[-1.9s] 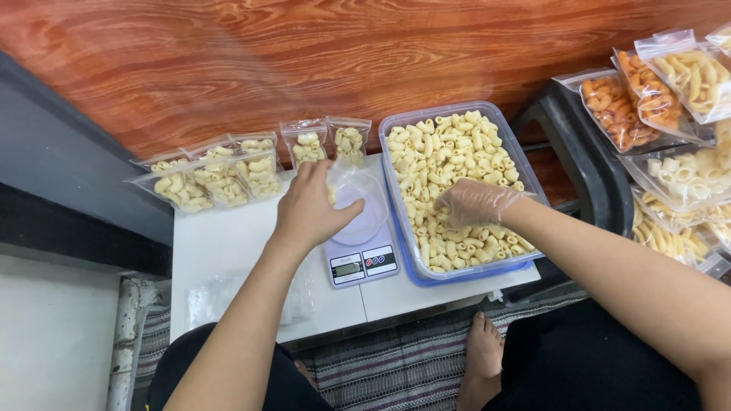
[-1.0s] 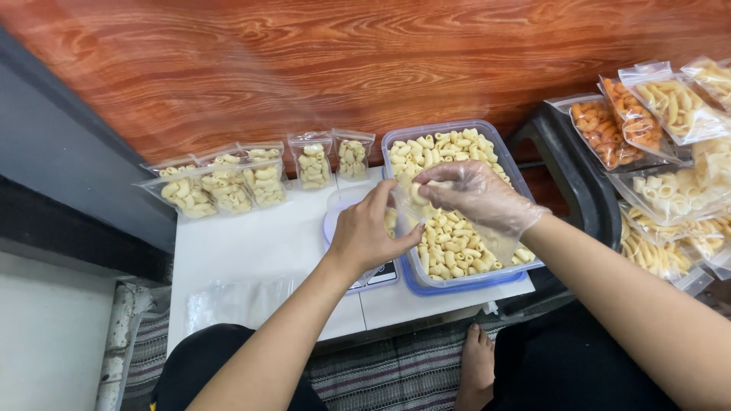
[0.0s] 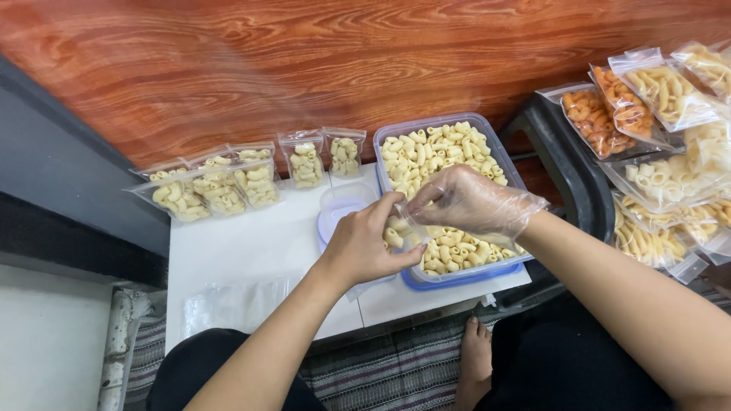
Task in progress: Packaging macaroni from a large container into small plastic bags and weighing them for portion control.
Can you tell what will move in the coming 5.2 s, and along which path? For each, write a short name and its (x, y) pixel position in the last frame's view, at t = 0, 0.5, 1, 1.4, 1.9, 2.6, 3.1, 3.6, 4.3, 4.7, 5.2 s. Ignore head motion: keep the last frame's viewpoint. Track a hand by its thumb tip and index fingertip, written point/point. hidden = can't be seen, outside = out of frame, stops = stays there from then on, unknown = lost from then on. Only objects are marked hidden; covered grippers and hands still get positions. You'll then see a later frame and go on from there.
small clear zip bag of macaroni: (400, 232) (387, 220) (385, 225) (381, 221) (385, 237) (387, 231) (374, 225) (375, 217) (361, 227) (369, 239) (364, 241)
left hand: (422, 250)/(402, 203) (406, 240)/(386, 192) (410, 242)/(388, 193) (404, 235)/(379, 191) (410, 249)/(392, 201) (412, 244)/(390, 200) (397, 232)/(375, 189) (399, 228)/(376, 190) (376, 243)/(374, 228) (388, 252)/(380, 243) (374, 260)/(371, 249)
right hand: (417, 223)/(405, 219) (434, 204)/(404, 214) (430, 214)/(399, 217) (422, 205)/(396, 204) (410, 240)/(379, 237) (404, 240)/(384, 245) (410, 223)/(383, 228) (402, 218)/(381, 219) (404, 189)/(389, 192) (409, 208)/(385, 218) (402, 223)/(399, 227)

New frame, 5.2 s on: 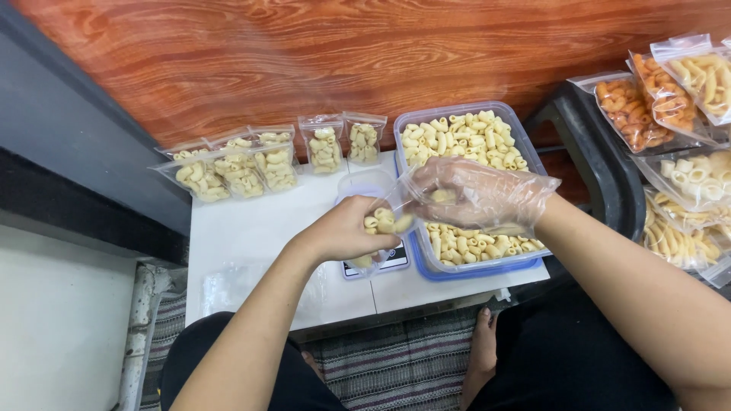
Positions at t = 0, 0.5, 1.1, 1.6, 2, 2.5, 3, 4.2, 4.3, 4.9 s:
small clear zip bag of macaroni: (384, 224) (380, 216) (381, 229) (381, 239) (378, 224) (376, 229) (377, 248) (372, 215) (370, 195) (375, 195)
left hand: (393, 244)/(390, 233) (392, 226)/(389, 224) (403, 227)/(389, 228) (407, 250)/(393, 237) (404, 241)/(392, 225) (401, 224)/(393, 219) (405, 239)/(390, 232) (399, 220)/(382, 206) (397, 206)/(376, 190) (356, 162)/(334, 140)
right hand: (424, 207)/(420, 212) (432, 190)/(420, 198) (425, 209)/(432, 241) (429, 220)/(415, 244) (421, 205)/(398, 207) (415, 219)/(411, 225) (406, 238)/(392, 242) (412, 212)/(399, 222) (413, 192)/(399, 195) (400, 192)/(392, 192)

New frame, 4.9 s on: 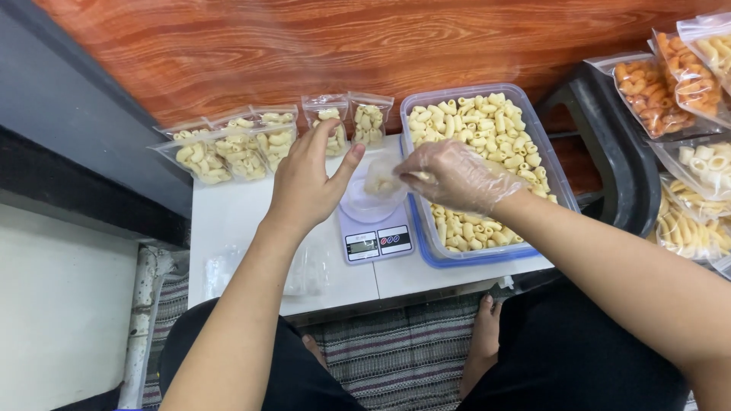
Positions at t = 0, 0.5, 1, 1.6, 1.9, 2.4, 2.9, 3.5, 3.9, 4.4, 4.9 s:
small clear zip bag of macaroni: (380, 180) (367, 194) (367, 194) (366, 190) (377, 149) (377, 171) (386, 176) (387, 198) (394, 212) (424, 213) (431, 203)
handful of macaroni: hidden hidden hidden hidden hidden hidden (451, 183) (463, 147) (451, 168) (455, 177) (476, 166)
left hand: (361, 145)/(339, 122) (361, 150)/(344, 128) (364, 150)/(346, 132) (360, 152)/(346, 136) (394, 177)/(363, 123) (391, 196)/(373, 169) (394, 204)/(383, 179) (395, 220)/(388, 199) (403, 244)/(399, 213) (438, 236)/(422, 208) (438, 226)/(425, 201)
right hand: (406, 177)/(398, 177) (402, 190)/(398, 191) (398, 191)/(392, 191) (383, 196)/(379, 198) (405, 143)/(408, 144) (462, 176)/(451, 170) (441, 199)/(442, 187) (455, 140)/(448, 128) (456, 172)/(441, 153) (458, 164)/(439, 171) (459, 149)/(447, 150)

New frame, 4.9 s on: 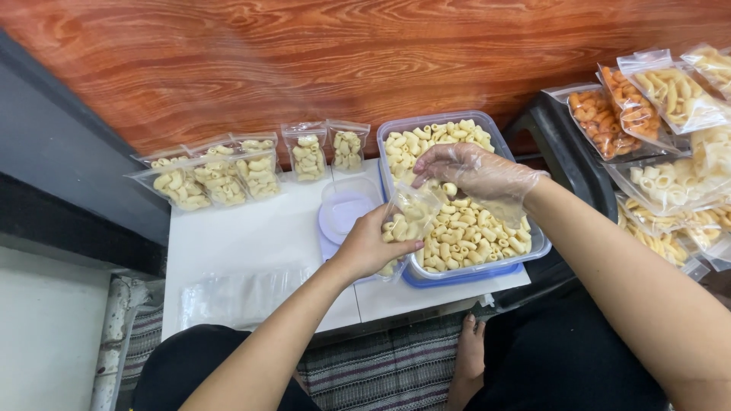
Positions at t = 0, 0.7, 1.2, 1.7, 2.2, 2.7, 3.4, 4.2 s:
small clear zip bag of macaroni: (405, 224) (379, 193) (383, 214) (375, 223) (368, 211) (361, 187) (344, 216) (344, 216)
left hand: (414, 246)/(401, 222) (403, 210)/(382, 188) (406, 238)/(389, 213) (390, 238)/(381, 226) (386, 223)/(378, 202) (326, 157)/(306, 144) (309, 157)/(302, 147) (311, 157)/(305, 151)
right hand: (429, 173)/(418, 174) (455, 176)/(437, 181) (422, 186)/(403, 181) (412, 193)/(406, 192) (407, 189)/(399, 185) (388, 169)/(381, 165) (378, 206)/(376, 204) (381, 207)/(378, 204)

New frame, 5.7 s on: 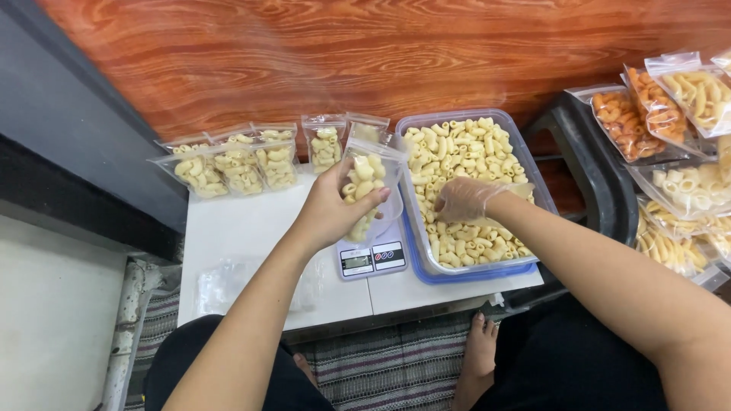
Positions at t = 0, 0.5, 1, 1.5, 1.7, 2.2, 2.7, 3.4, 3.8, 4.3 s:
small clear zip bag of macaroni: (367, 183) (371, 195) (369, 192) (373, 207) (372, 203) (373, 207) (377, 217) (378, 214) (370, 222) (359, 241)
handful of macaroni: hidden hidden hidden (414, 157) (413, 163) (405, 176) (411, 181) hidden hidden hidden
left hand: (379, 194)/(369, 170) (388, 208)/(378, 187) (383, 209)/(375, 190) (384, 227)/(376, 214) (384, 222)/(377, 211) (386, 220)/(382, 212) (392, 226)/(391, 212) (402, 214)/(398, 210) (397, 205)/(390, 209) (379, 192)/(388, 214)
right hand: (439, 221)/(439, 218) (456, 215)/(456, 206) (457, 228)/(460, 219) (417, 168)/(416, 137) (420, 165)/(422, 139) (414, 182)/(412, 165) (412, 184)/(404, 172) (416, 192)/(407, 184) (430, 190)/(402, 196) (395, 228)/(394, 226)

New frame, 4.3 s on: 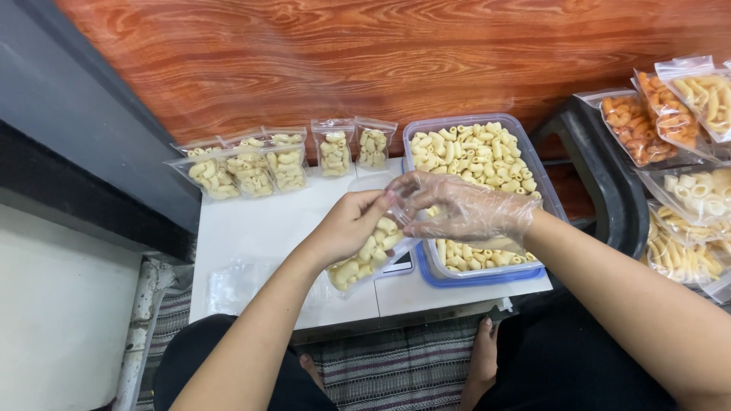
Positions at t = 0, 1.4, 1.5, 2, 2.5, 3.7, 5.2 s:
small clear zip bag of macaroni: (369, 245) (376, 228) (381, 212) (390, 193) (378, 214) (377, 213) (393, 243)
left hand: (389, 197)/(398, 218) (377, 182)/(385, 199) (379, 178)/(386, 180) (358, 179)/(337, 155) (356, 172)/(335, 155) (359, 262)/(360, 240) (375, 202)/(381, 203)
right hand: (405, 233)/(403, 231) (407, 212)/(399, 215) (412, 195)/(405, 190) (410, 181)/(403, 178) (410, 202)/(408, 204) (389, 231)/(389, 217) (405, 205)/(411, 215)

